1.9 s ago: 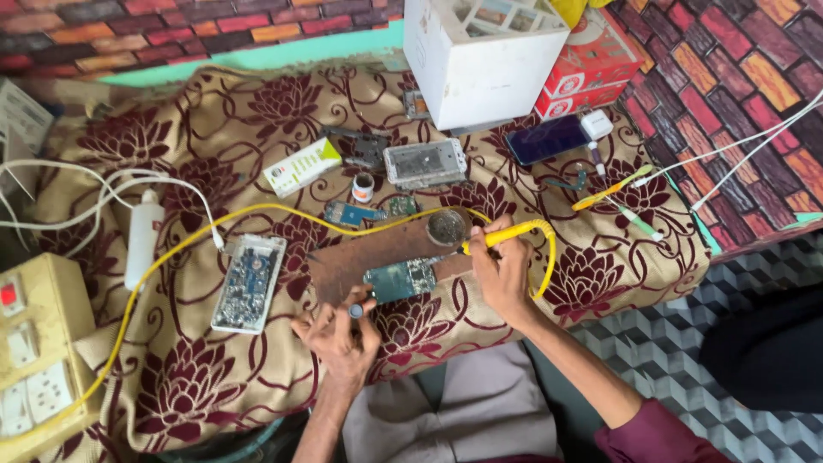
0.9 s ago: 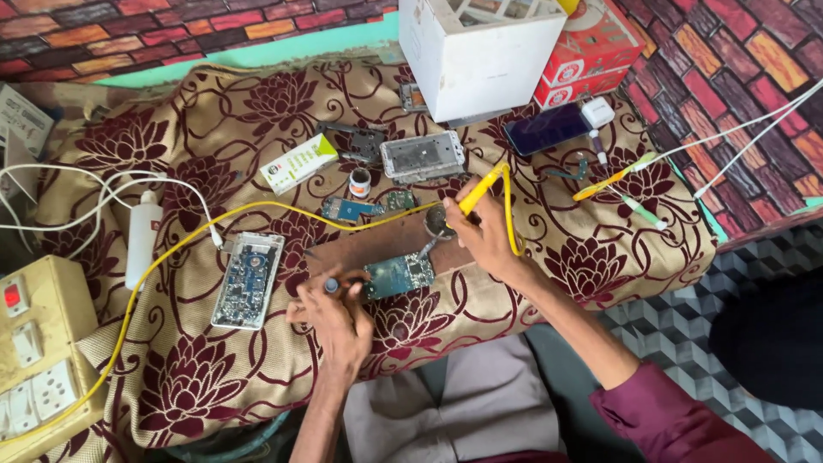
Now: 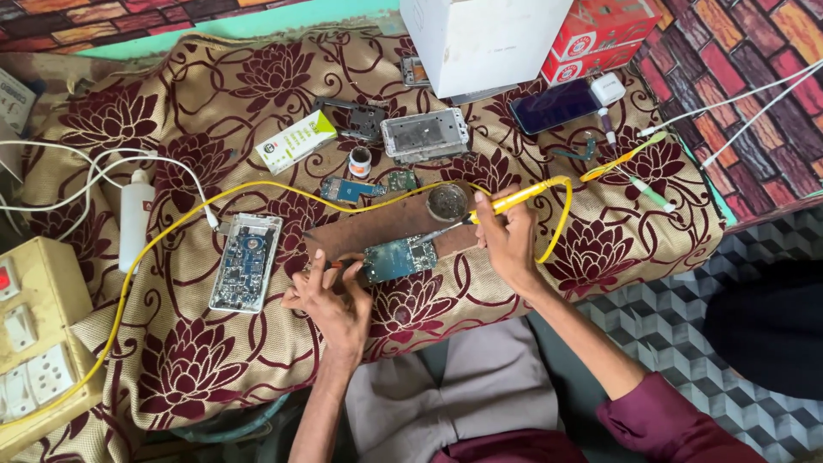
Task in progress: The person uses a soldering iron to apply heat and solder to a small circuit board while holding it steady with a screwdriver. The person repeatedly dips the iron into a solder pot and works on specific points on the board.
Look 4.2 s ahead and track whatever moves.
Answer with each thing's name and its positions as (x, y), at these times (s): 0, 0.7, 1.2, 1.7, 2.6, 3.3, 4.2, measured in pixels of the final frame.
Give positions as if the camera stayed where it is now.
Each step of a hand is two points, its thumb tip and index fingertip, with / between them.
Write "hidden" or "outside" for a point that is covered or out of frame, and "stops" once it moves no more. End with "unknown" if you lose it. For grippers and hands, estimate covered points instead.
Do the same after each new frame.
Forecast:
yellow soldering iron: (496, 207) (506, 226) (498, 229) (501, 221) (497, 229) (511, 245) (503, 261)
right hand: (481, 202)/(483, 215) (514, 211)/(505, 221) (502, 215)/(501, 228) (490, 209)/(495, 224) (495, 213)/(492, 230) (527, 243)/(524, 240) (517, 257)/(518, 251)

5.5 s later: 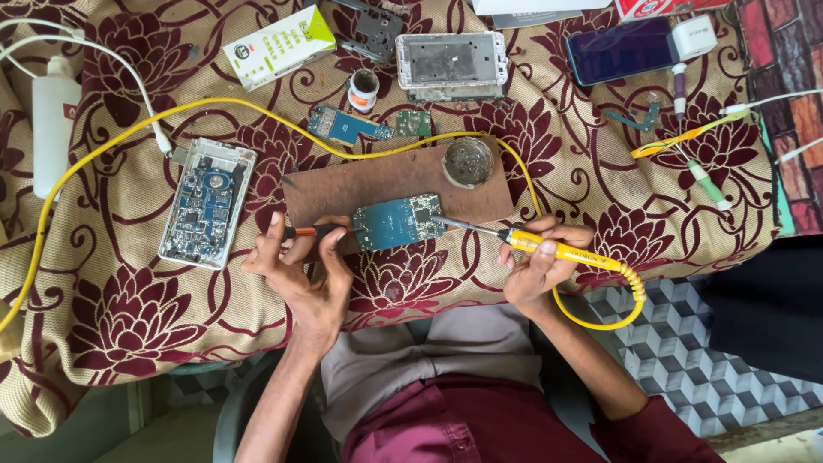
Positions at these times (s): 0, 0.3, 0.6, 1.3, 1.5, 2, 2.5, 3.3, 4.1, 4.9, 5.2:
left hand: (332, 242)/(280, 215) (333, 246)/(283, 220) (330, 241)/(280, 216) (331, 237)/(283, 215) (333, 239)/(283, 216) (336, 234)/(288, 222) (337, 237)/(291, 229) (337, 236)/(286, 229) (336, 238)/(290, 228) (335, 236)/(287, 222) (336, 233)/(288, 221)

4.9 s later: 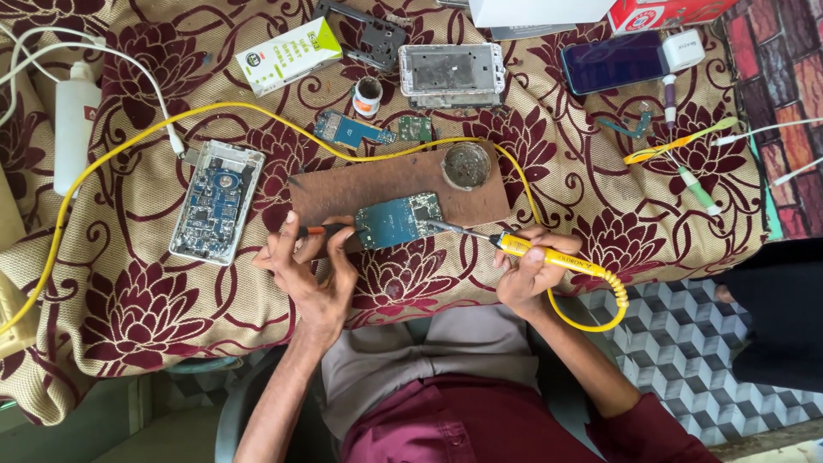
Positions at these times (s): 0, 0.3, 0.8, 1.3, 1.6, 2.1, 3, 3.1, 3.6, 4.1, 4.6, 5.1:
yellow soldering iron: (517, 246) (519, 246) (517, 248) (512, 252) (513, 251) (515, 244) (527, 233) (527, 235) (517, 238) (518, 227) (523, 230) (521, 235)
right hand: (531, 250)/(536, 242) (536, 252)/(540, 242) (533, 251)/(539, 243) (527, 257)/(536, 248) (529, 256)/(536, 246) (528, 250)/(536, 242) (549, 234)/(542, 229) (548, 237)/(542, 230) (531, 239)/(533, 233) (534, 228)/(533, 226) (541, 230)/(539, 229) (535, 245)/(536, 235)

